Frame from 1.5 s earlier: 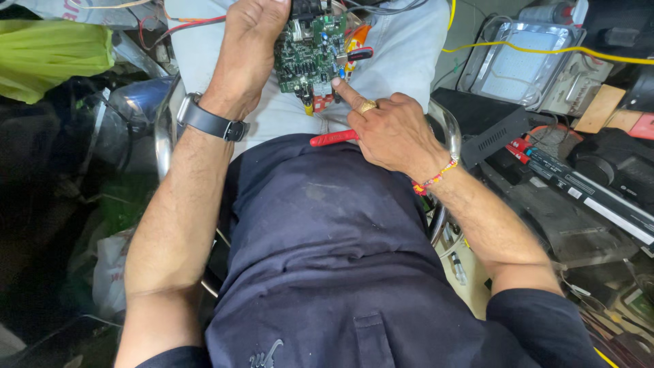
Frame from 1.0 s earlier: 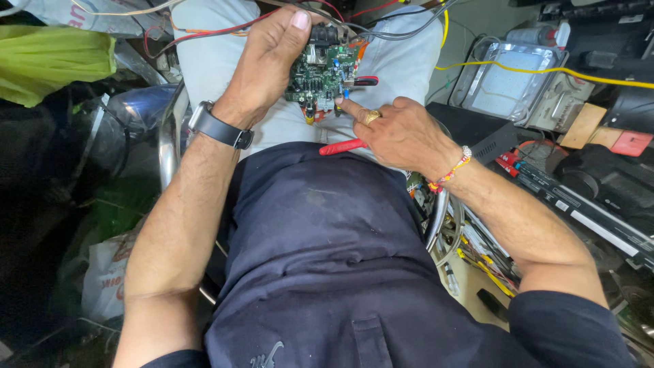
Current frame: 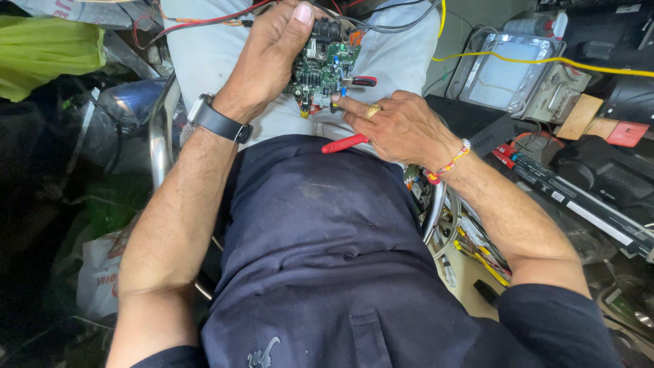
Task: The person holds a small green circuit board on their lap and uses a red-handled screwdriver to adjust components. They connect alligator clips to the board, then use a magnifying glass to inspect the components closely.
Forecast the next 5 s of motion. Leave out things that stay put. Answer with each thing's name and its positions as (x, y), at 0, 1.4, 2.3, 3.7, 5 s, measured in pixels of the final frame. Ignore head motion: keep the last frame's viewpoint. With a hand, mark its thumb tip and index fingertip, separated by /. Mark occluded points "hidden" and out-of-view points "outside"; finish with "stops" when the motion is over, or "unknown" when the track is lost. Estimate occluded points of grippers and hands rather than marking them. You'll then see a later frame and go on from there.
green circuit board: (322, 64) (301, 66) (306, 77) (326, 68) (344, 100)
red-handled screwdriver: (353, 141) (334, 148) (404, 64) (442, 64) (451, 99)
left hand: (305, 7)/(329, 32) (288, 7)/(291, 34) (311, 48)/(314, 47) (327, 77)/(320, 46) (344, 116)/(339, 95)
right hand: (365, 130)/(356, 119) (353, 137)/(330, 121) (358, 76)/(374, 47) (448, 62)/(408, 61) (402, 102)/(421, 91)

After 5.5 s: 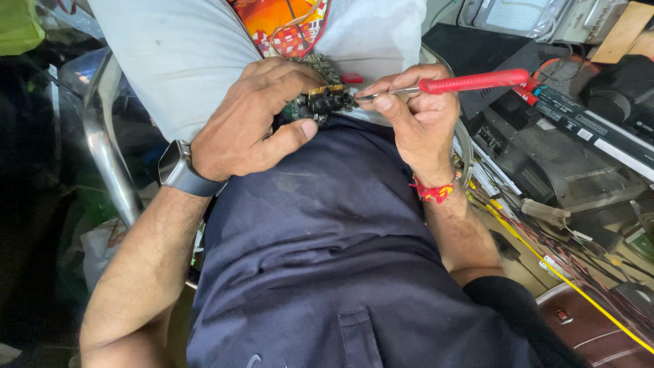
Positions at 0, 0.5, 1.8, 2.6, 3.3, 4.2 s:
green circuit board: (319, 90) (316, 97) (312, 100) (317, 106) (320, 107) (323, 107)
red-handled screwdriver: (441, 86) (427, 84) (414, 81) (418, 104) stops
left hand: (311, 131)/(316, 98) (308, 137)/(324, 109) (304, 138)/(317, 107) (306, 145)/(318, 114) (307, 143)/(322, 114) (311, 143)/(326, 112)
right hand: (379, 93)/(399, 80) (375, 104)/(392, 89) (364, 108)/(379, 94) (366, 117)/(378, 110) (365, 118)/(374, 111) (368, 119)/(382, 112)

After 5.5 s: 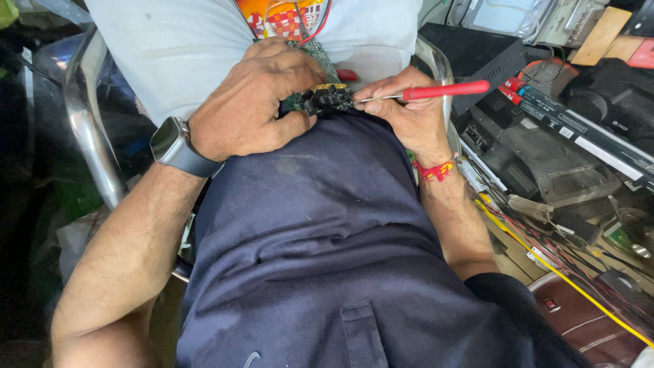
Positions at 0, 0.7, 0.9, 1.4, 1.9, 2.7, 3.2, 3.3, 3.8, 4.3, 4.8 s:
green circuit board: (319, 83) (316, 85) (315, 85) (317, 85) (315, 85) (316, 85) (316, 86) (316, 86) (308, 87) (322, 83) (334, 88)
left hand: (307, 122)/(322, 91) (304, 123)/(319, 92) (302, 124)/(317, 93) (303, 124)/(318, 93) (303, 124)/(320, 91) (303, 125)/(318, 92) (303, 125)/(317, 94) (303, 124)/(318, 93) (277, 122)/(312, 85) (322, 113)/(314, 89) (325, 106)/(315, 95)

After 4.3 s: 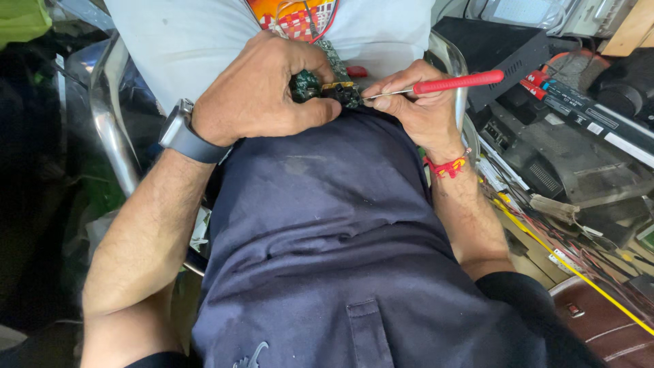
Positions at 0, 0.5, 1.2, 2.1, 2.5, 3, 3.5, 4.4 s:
green circuit board: (331, 80) (343, 85) (350, 87) (352, 91) stops
left hand: (330, 109)/(322, 85) (334, 102)/(324, 92) (345, 104)/(331, 97) (353, 110)/(332, 94) (358, 105)/(352, 89) (360, 105)/(354, 88) (355, 105)/(350, 90) (351, 118)/(355, 91)

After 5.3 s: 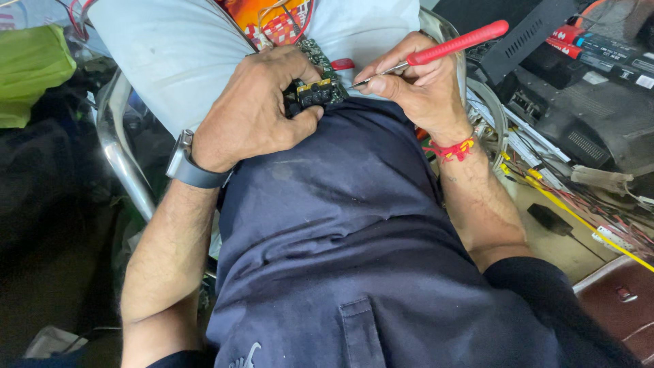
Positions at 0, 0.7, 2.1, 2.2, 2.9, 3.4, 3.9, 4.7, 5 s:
green circuit board: (313, 80) (273, 40) outside outside outside (197, 30) (183, 40) (210, 47) (210, 44)
red-handled screwdriver: (429, 55) (436, 40) outside outside outside (445, 8) outside outside outside
left hand: (314, 114)/(310, 85) (269, 61)/(267, 28) outside outside outside (173, 98)/(183, 45) (166, 135)/(170, 116) (161, 123)/(167, 115) (165, 122)/(172, 109)
right hand: (373, 80)/(385, 69) (374, 69)/(385, 57) (393, 35)/(397, 28) (398, 33)/(401, 24) (397, 34)/(398, 25) (394, 40)/(399, 30) (351, 3)/outside outside outside

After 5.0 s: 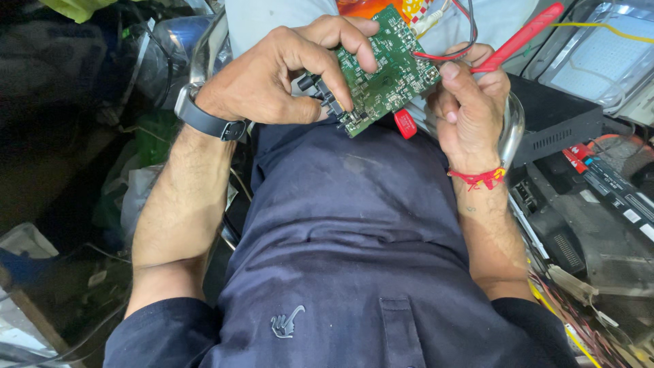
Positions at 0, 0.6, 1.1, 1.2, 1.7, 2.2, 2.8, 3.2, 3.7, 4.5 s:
green circuit board: (376, 74) (380, 70) (377, 72) (377, 72) (377, 73) (385, 56) (390, 59) (383, 57) (383, 61) (395, 65)
red-handled screwdriver: (498, 59) (504, 59) (502, 60) (502, 60) (501, 62) (521, 54) (518, 56) (509, 53) stops
left hand: (320, 115)/(345, 112) (320, 114)/(351, 115) (318, 112)/(373, 75) (320, 112)/(373, 75) (321, 116)/(368, 78) (321, 82)/(346, 58) (331, 95)/(355, 66) (326, 103)/(349, 79) (329, 102)/(361, 54) (349, 114)/(355, 88)
right hand: (450, 68)/(456, 57) (454, 68)/(461, 57) (452, 68)/(461, 53) (452, 66)/(460, 54) (452, 70)/(456, 65) (468, 63)/(477, 60) (464, 66)/(472, 61) (458, 62)/(466, 58) (459, 64)/(463, 61) (466, 63)/(468, 60)

